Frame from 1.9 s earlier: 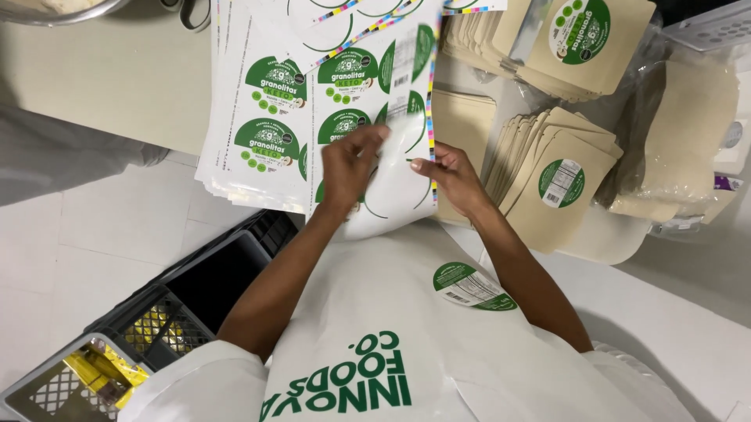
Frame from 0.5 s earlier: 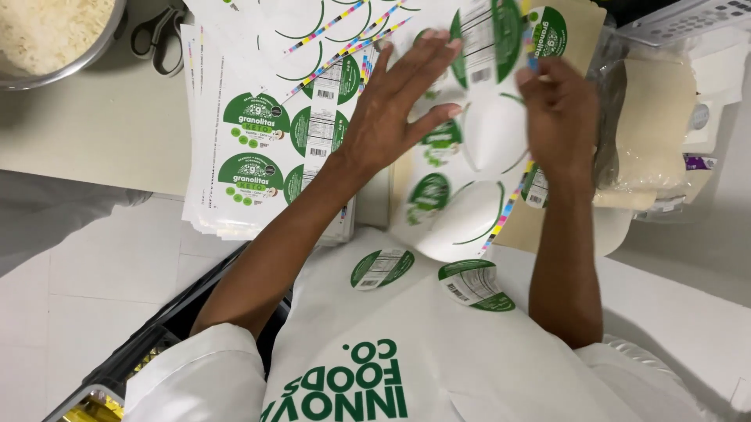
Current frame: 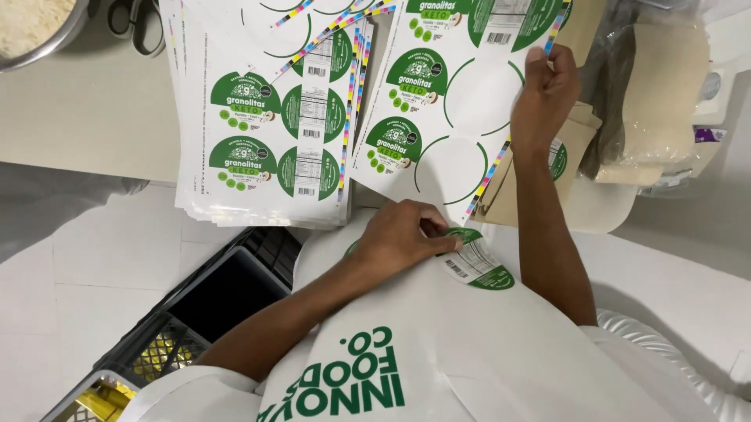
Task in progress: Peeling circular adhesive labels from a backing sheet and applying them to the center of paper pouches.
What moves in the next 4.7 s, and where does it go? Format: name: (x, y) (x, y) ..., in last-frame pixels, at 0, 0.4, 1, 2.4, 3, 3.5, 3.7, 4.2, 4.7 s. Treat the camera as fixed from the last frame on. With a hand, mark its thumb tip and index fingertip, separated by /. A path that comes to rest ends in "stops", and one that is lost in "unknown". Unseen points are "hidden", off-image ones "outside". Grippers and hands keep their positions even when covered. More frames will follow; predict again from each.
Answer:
partly peeled white label sheet: (460, 91) (483, 66) (407, 53) outside stops
round green barcode label: (510, 14) (510, 14) outside (339, 49) (438, 140) (433, 137) (437, 129) (501, 129) (555, 131)
kraft paper pouch: (424, 155) (424, 155) (424, 155) (424, 155) (424, 155) (424, 155) (424, 155) (498, 144) (550, 150)
left hand: (462, 245)/(446, 237) (454, 276)/(434, 210) (468, 52)/(480, 5) (343, 86)/(343, 69) (417, 124)/(409, 130) (402, 110)/(404, 97) (402, 110)/(408, 93) (395, 152)/(385, 156) (374, 191)/(371, 176)
right hand: (538, 49)/(530, 64) (577, 21)/(572, 52) (481, 34)/(471, 14) (424, 34)/(382, 85) (456, 126)/(458, 144) (447, 124)/(458, 114) (410, 171)/(404, 145) (530, 161)/(535, 155) (473, 156)/(476, 147)

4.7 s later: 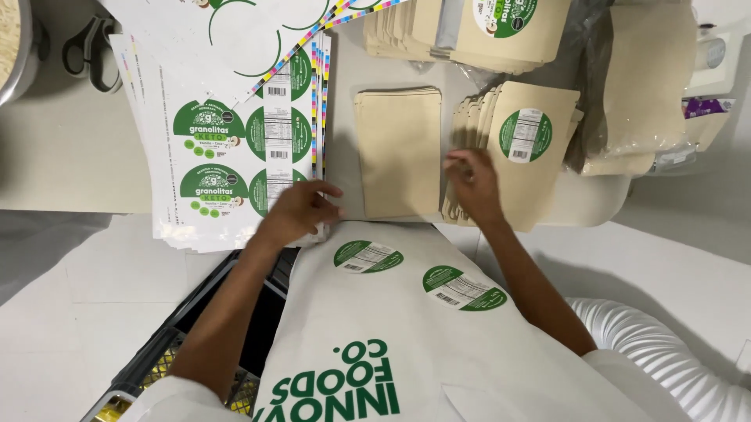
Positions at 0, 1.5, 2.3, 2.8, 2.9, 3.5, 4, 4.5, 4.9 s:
round green barcode label: (464, 288) (464, 288) (461, 287) (409, 160) (407, 152) (399, 145) (409, 149) (529, 144) (520, 158)
round green barcode label: (368, 257) (402, 138) (525, 129) (525, 129) (525, 129) (525, 129) (525, 129) hidden hidden
kraft paper pouch: (399, 155) (399, 155) (524, 152) (524, 150) (524, 150) (524, 150) (524, 150) hidden hidden
kraft paper pouch: hidden hidden (402, 153) (402, 153) (402, 153) (402, 153) (413, 158) (527, 157) (516, 171)
left hand: (339, 215)/(337, 198) (372, 114)/(378, 98) (460, 269)/(460, 259) (391, 137)/(387, 139) (389, 129)/(387, 131) (369, 112)/(378, 94) (378, 114)/(376, 107) (318, 223)/(287, 176) (313, 220)/(285, 188)
right hand: (446, 165)/(448, 156) (385, 176)/(376, 153) (554, 165)/(574, 161) (430, 135)/(430, 152) (430, 128)/(432, 146) (413, 139)/(413, 114) (442, 169)/(447, 165) (545, 155)/(559, 143) (385, 193)/(381, 188)

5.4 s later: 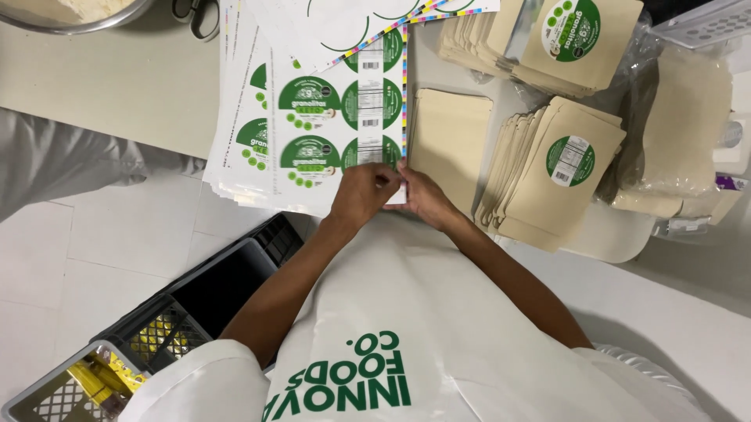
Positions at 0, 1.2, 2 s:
white sheet of green round labels: (340, 105) (362, 112) (371, 125)
round green barcode label: (371, 161) (489, 309) (493, 292)
round green barcode label: (371, 103) (371, 103) (398, 111)
left hand: (399, 181)/(397, 183) (463, 339)/(481, 322) (385, 131)/(386, 128)
right hand: (399, 157)/(381, 173) (417, 136)/(412, 134) (410, 161)/(408, 146)

